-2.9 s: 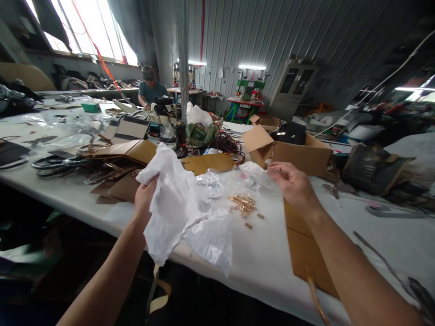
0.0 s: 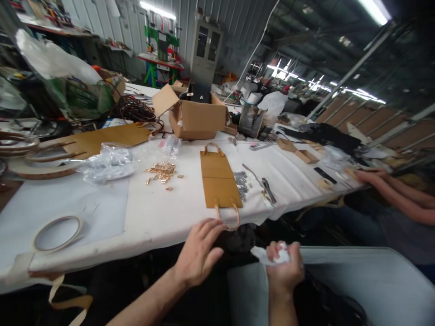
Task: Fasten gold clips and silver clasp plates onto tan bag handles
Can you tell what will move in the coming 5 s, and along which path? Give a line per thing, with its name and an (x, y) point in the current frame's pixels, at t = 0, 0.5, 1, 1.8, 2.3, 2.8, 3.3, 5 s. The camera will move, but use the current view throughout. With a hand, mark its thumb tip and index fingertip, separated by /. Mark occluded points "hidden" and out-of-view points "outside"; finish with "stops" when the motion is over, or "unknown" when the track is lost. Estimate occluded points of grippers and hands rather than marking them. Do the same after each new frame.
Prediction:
left hand: (220, 249)/(225, 227) (179, 218)/(179, 222) (178, 222)/(178, 224) (165, 238)/(169, 230) (47, 262)/(56, 240) (86, 241)/(96, 240) (91, 235)/(97, 238) (196, 190)/(192, 192)

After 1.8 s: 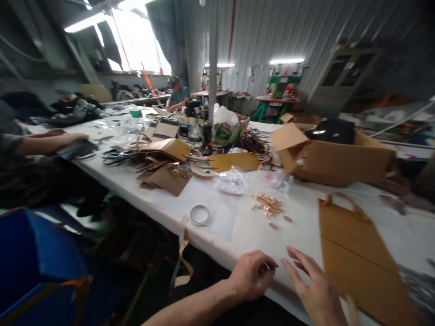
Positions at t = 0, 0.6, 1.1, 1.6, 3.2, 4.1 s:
left hand: (268, 275)/(275, 270) (195, 228)/(203, 218) (211, 229)/(215, 231) (214, 226)/(215, 230) (320, 248)/(307, 244) (259, 230)/(266, 217)
right hand: (285, 262)/(287, 250) (206, 228)/(205, 225) (219, 233)/(213, 233) (219, 235)/(214, 234) (282, 248)/(283, 246) (285, 245)/(284, 244)

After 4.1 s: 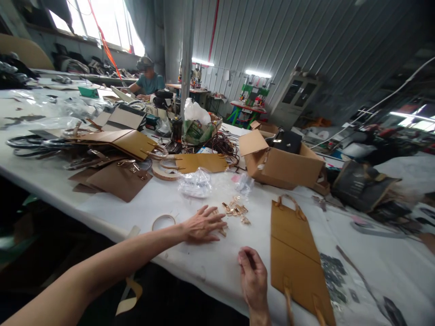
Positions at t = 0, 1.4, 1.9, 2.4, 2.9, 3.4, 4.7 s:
pile of gold clips: (235, 210) (228, 214) (230, 216) (232, 217) (226, 215) stops
gold clip: hidden hidden hidden hidden (236, 204) (221, 228) (219, 236)
left hand: (219, 239)/(228, 224) (225, 202)/(230, 205) (233, 202)/(245, 197) (245, 209)/(245, 206) (235, 206)/(238, 203) (221, 233)/(222, 226) (217, 241)/(219, 233)
right hand: (241, 254)/(242, 251) (252, 253)/(252, 250) (254, 253)/(254, 250) (255, 252)/(256, 249) (256, 252)/(255, 249) (237, 247)/(237, 244) (225, 243)/(226, 235)

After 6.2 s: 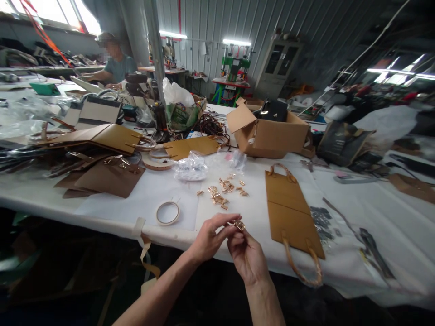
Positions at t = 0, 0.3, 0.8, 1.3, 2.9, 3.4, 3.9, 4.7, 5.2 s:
pile of gold clips: (224, 191) (224, 191) (224, 191) (224, 191) (221, 185) (217, 181) stops
tan bag panel with handles: (290, 210) (290, 210) (290, 210) (290, 210) (290, 210) (290, 210) (289, 209) (286, 207) (285, 259)
gold clip: (237, 225) (237, 227) (244, 244) (245, 253) (268, 233) (274, 233) (318, 263) (363, 254) (320, 257)
left hand: (235, 229)/(240, 218) (237, 234)/(238, 225) (246, 253)/(247, 241) (245, 263)/(249, 251) (246, 203)/(252, 196) (247, 191)/(253, 188) (287, 254)/(285, 214) (263, 202)/(262, 201) (263, 202)/(263, 203)
right hand: (239, 227)/(238, 223) (245, 236)/(245, 229) (252, 249)/(249, 250) (252, 256)/(249, 255) (268, 236)/(267, 233) (272, 233)/(269, 228) (315, 263)/(319, 262) (350, 259)/(354, 251) unknown

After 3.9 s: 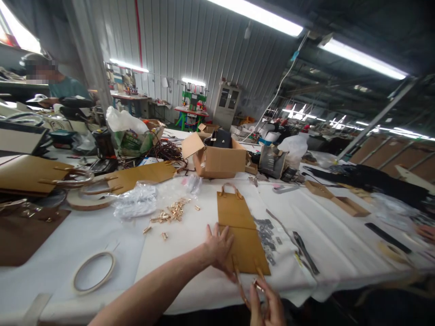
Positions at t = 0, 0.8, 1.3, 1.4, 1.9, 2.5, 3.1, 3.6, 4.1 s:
tan bag panel with handles: (239, 229) (235, 228) (237, 290) (228, 309) outside (199, 318) stops
gold clip: (259, 286) (278, 269) (251, 283) (246, 286) (221, 299) (202, 252) stops
left hand: (236, 284)/(235, 236) (211, 229)/(213, 228) (210, 229)/(213, 230) (210, 237)/(210, 235) (186, 260)/(190, 258) (181, 261)/(188, 259) stops
right hand: (255, 289)/(261, 284) (269, 279)/(275, 267) unknown

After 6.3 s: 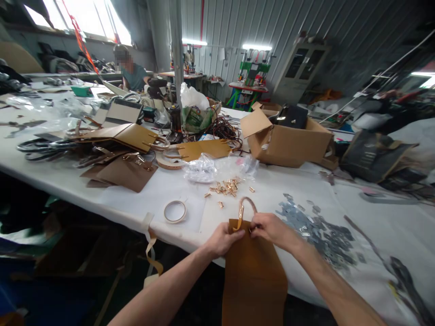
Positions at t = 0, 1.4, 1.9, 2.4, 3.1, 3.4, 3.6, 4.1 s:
tan bag panel with handles: (254, 279) (248, 264) (247, 282) (236, 278) (243, 270) stops
gold clip: (252, 230) (237, 224) stops
gold clip: (221, 205) (221, 205) (221, 196) (239, 219) (229, 224) stops
left hand: (247, 234)/(251, 231) (239, 237)/(232, 231) (232, 223)/(229, 226) (224, 218)/(225, 214) (221, 213)/(222, 214) stops
right hand: (253, 233)/(253, 234) (233, 203)/(230, 202) (221, 197)/(220, 196) (238, 221)/(240, 216) (227, 227)/(232, 224) (227, 227)/(230, 221) (226, 227)/(227, 221) (225, 228)/(225, 223)

